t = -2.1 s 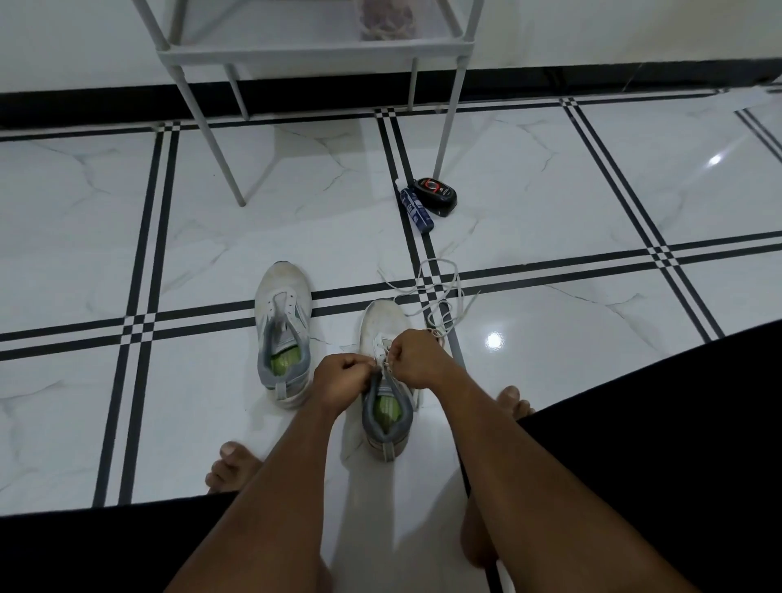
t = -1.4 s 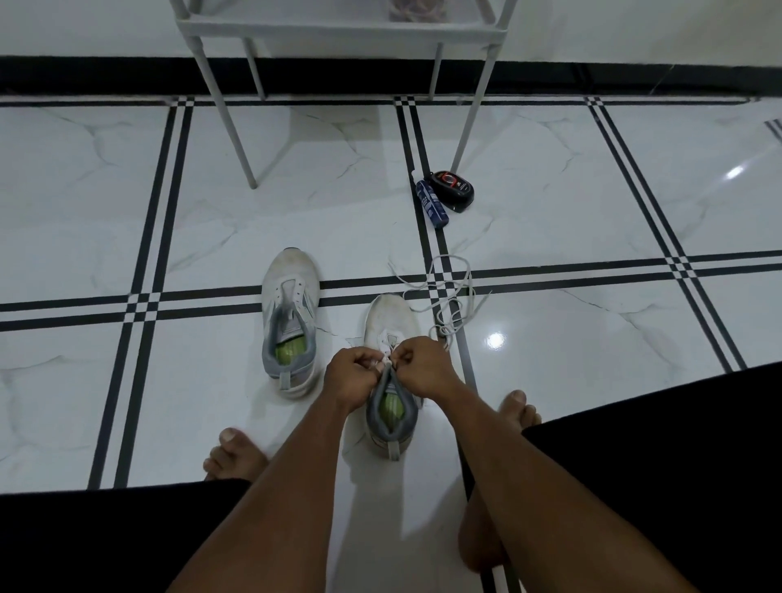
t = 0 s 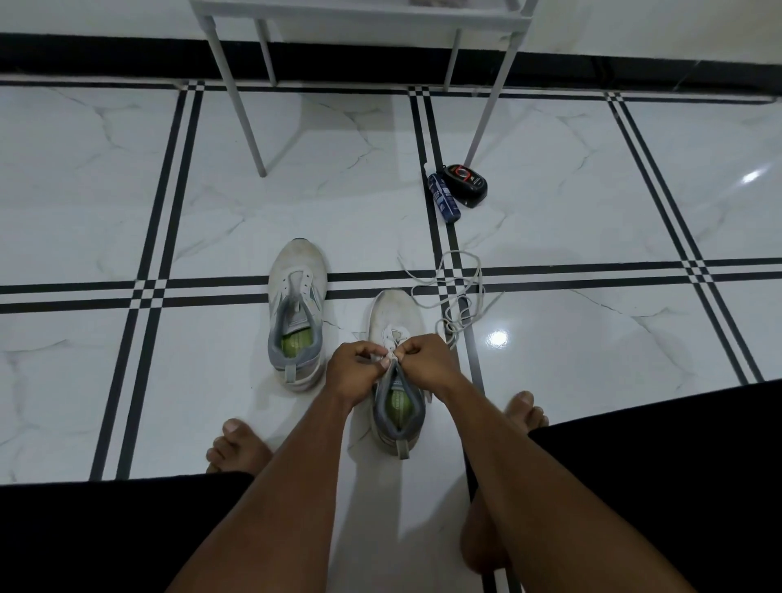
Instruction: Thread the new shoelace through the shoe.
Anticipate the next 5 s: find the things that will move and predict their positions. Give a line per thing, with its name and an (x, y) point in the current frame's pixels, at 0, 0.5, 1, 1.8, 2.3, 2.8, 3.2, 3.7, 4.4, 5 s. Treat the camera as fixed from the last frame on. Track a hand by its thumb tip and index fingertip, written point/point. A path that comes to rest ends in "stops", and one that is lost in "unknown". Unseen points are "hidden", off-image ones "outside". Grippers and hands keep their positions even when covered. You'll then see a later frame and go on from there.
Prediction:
white sneaker with green insole: (397, 374) (393, 370) (389, 349) (399, 336) (394, 331) (397, 338) (401, 339) stops
white shoelace: (392, 350) (392, 345) (388, 334) (387, 316) (387, 306) (392, 313) (396, 318) (407, 326) stops
left hand: (387, 363)/(385, 358) (379, 356)/(384, 351) (370, 333)/(377, 335) (345, 219)/(341, 253) (361, 282)/(368, 268) (354, 303)/(346, 294) (382, 294)/(386, 291) (406, 341)/(410, 341) (395, 333)/(404, 338) (394, 346)/(396, 325)
right hand: (402, 361)/(395, 363) (402, 353)/(398, 357) (363, 382)/(399, 356) (385, 373)/(433, 333) (386, 370)/(416, 342) (399, 342)/(421, 340) (411, 337)/(412, 339) (428, 336)/(420, 344) (421, 332)/(418, 333) (411, 336)/(406, 337)

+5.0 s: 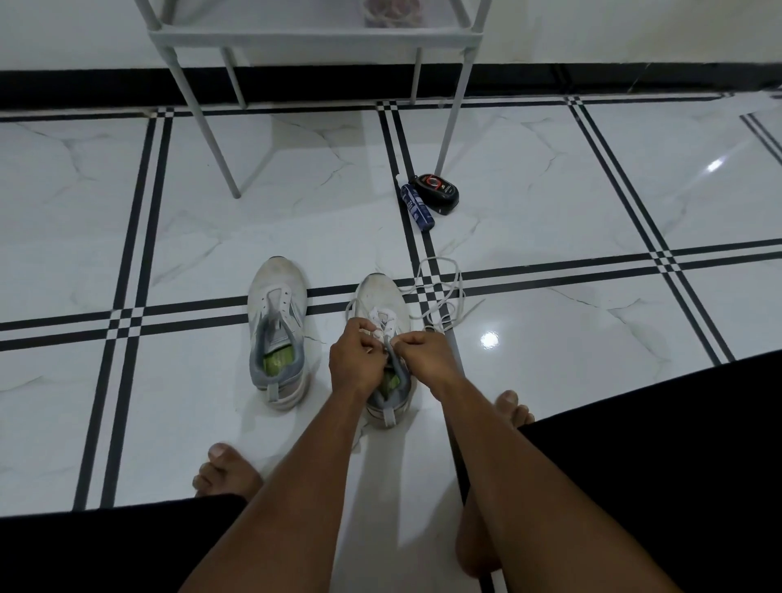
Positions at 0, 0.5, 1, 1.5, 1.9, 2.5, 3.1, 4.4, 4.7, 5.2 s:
white shoelace: (385, 334) (385, 333) (384, 333) (388, 332) (386, 334) (398, 323) (402, 303) (407, 294) (409, 280) (408, 312)
left hand: (376, 356)/(377, 335) (378, 347)/(379, 333) (374, 344)/(364, 331) (376, 350)/(372, 335) (377, 342)/(373, 336) (360, 338)/(356, 345) (362, 340)/(361, 345) (373, 262)/(392, 271) (394, 210)/(401, 218) (399, 282)/(394, 293)
right hand: (392, 345)/(387, 346) (397, 343)/(392, 352) (385, 349)/(395, 347) (402, 341)/(395, 345) (397, 341)/(393, 346) (469, 251)/(460, 257) (435, 225)/(427, 229) (416, 217)/(400, 228) (425, 265)/(414, 270) (446, 229)/(438, 236)

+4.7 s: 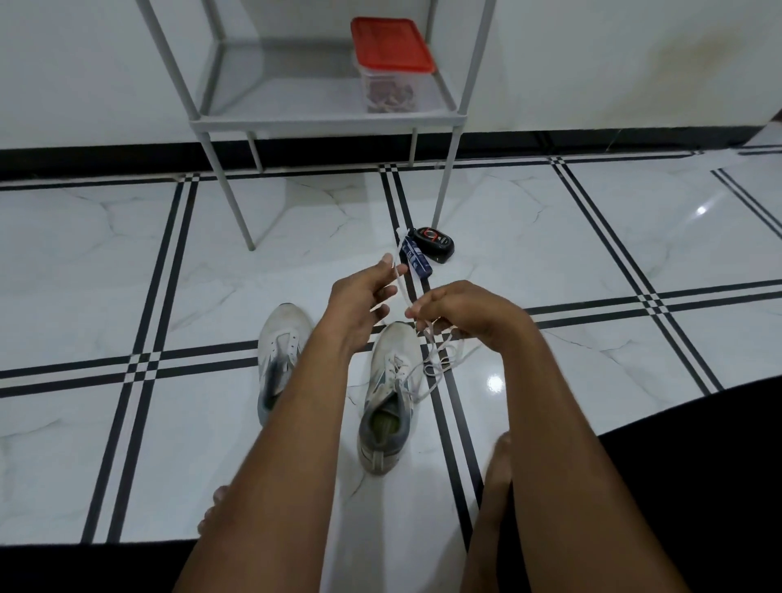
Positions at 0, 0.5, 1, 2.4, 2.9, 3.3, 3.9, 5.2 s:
white sneaker with green insole: (389, 397) (389, 397) (389, 399) (380, 379) (385, 375) (383, 376) (384, 384) (394, 413)
white shoelace: (407, 324) (407, 354) (394, 373) (376, 364) (373, 361) (371, 353) (384, 363) (401, 299)
left hand: (393, 263)/(399, 270) (398, 326)/(394, 336) (385, 397)/(383, 391) (338, 351)/(347, 357) (335, 324)/(338, 344) (338, 315)/(343, 309) (380, 355)/(368, 374) (389, 178)/(410, 198)
right hand: (421, 310)/(411, 315) (439, 278)/(433, 284) (399, 352)/(400, 354) (367, 410)/(411, 382) (364, 408)/(409, 394) (366, 408)/(406, 398) (397, 364)/(395, 386) (438, 184)/(422, 197)

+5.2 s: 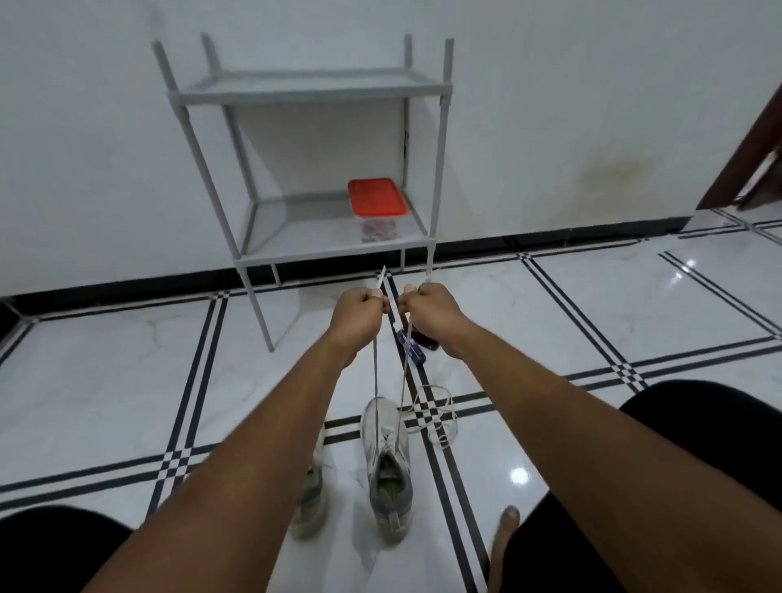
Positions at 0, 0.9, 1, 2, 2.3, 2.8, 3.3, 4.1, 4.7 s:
white sneaker with green insole: (387, 468) (387, 468) (387, 468) (386, 456) (387, 462) (393, 448) stops
white shoelace: (390, 379) (390, 366) (389, 366) (385, 439) (384, 448) (394, 433) (396, 430) (388, 425) (397, 431)
left hand: (375, 294)/(390, 307) (383, 270)/(390, 270) (382, 267)/(388, 268) (374, 445)/(374, 456) (378, 443)/(377, 453) (386, 394)/(384, 410) (387, 424)/(383, 418) (359, 392)/(364, 387) (384, 441)/(391, 423)
right hand: (409, 295)/(399, 304) (395, 275)/(390, 280) (395, 275)/(387, 279) (392, 458)/(401, 474) (393, 455)/(390, 459) (394, 411)/(395, 428) (402, 418)/(401, 422) (398, 416)/(402, 417) (402, 423)/(410, 427)

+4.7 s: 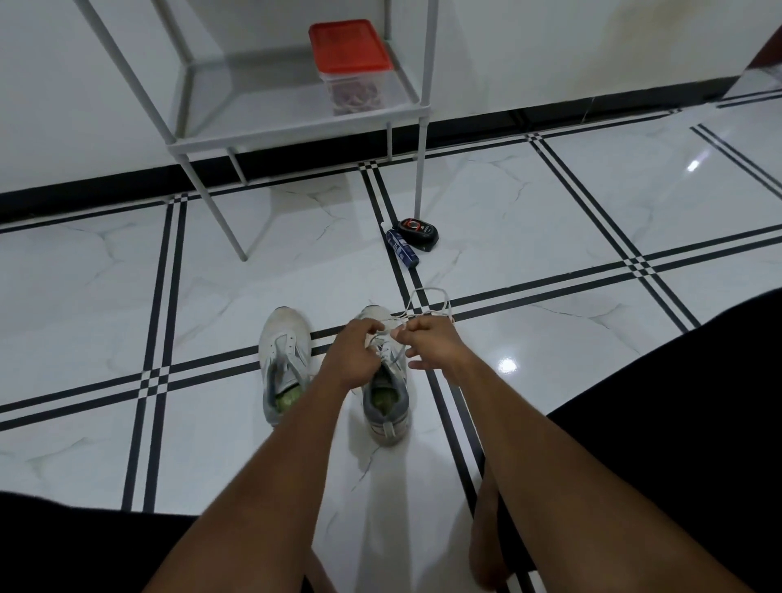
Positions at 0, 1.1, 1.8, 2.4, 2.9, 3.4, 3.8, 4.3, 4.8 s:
white shoelace: (389, 342) (380, 352) (385, 356) (363, 363) (364, 361) (364, 350) (364, 348) (364, 347) (370, 352)
left hand: (374, 353)/(382, 334) (312, 367)/(302, 355) (370, 368)/(368, 370) (330, 376)/(322, 368) (370, 345)/(372, 343) (374, 344)/(371, 341) (376, 341)/(372, 339) (378, 337)/(376, 340) (382, 351)/(370, 366)
right hand: (394, 334)/(402, 338) (445, 371)/(466, 370) (406, 367)/(404, 370) (419, 368)/(417, 365) (391, 335)/(387, 335) (384, 341)/(383, 340) (386, 347)/(379, 349) (383, 340)/(381, 343) (389, 354)/(391, 353)

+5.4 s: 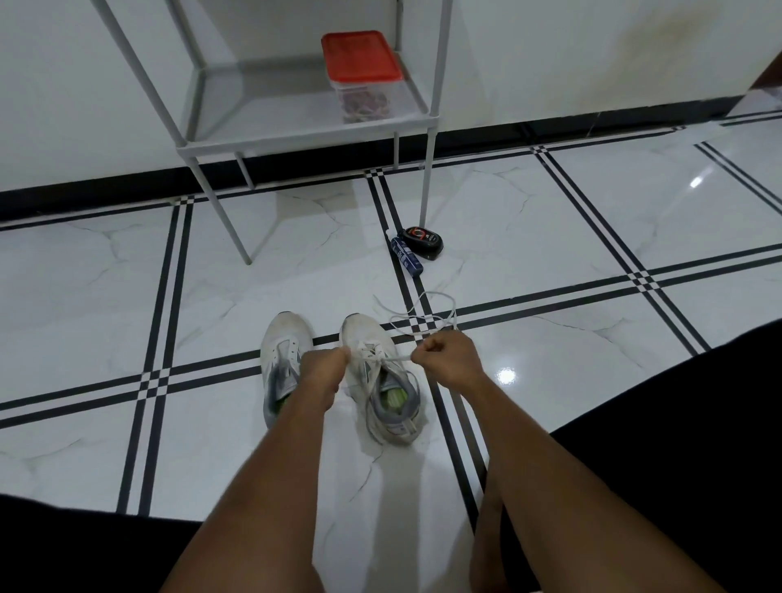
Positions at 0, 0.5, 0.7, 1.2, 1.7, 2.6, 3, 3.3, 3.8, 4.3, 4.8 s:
white sneaker with green insole: (382, 379) (382, 379) (382, 379) (382, 379) (373, 378) (415, 356) (394, 364) stops
white sneaker with green insole: (285, 369) (285, 369) (285, 369) (285, 369) (285, 369) (285, 369) (285, 369) (285, 369) (285, 369) (319, 431) (319, 431)
white shoelace: (431, 315) (431, 315) (431, 315) (431, 315) (426, 322) (401, 268) (318, 280) (337, 353) (354, 378) (358, 394) (356, 409)
left hand: (347, 357)/(345, 361) (346, 366)/(348, 363) (347, 363)/(345, 365) (330, 368)/(328, 368) (381, 374)/(365, 375) (413, 374)/(403, 366) (278, 302)/(333, 309) (273, 319)/(291, 316) (325, 357)/(314, 353) (325, 389)/(312, 388) (331, 402)/(329, 395)
right hand: (416, 359)/(419, 363) (416, 374)/(419, 367) (416, 368)/(417, 369) (429, 372)/(428, 375) (428, 360)/(436, 370) (399, 276)/(414, 284) (317, 260)/(324, 265) (387, 331)/(404, 337) (346, 296)/(340, 306) (348, 350)/(352, 358) (344, 384)/(344, 389)

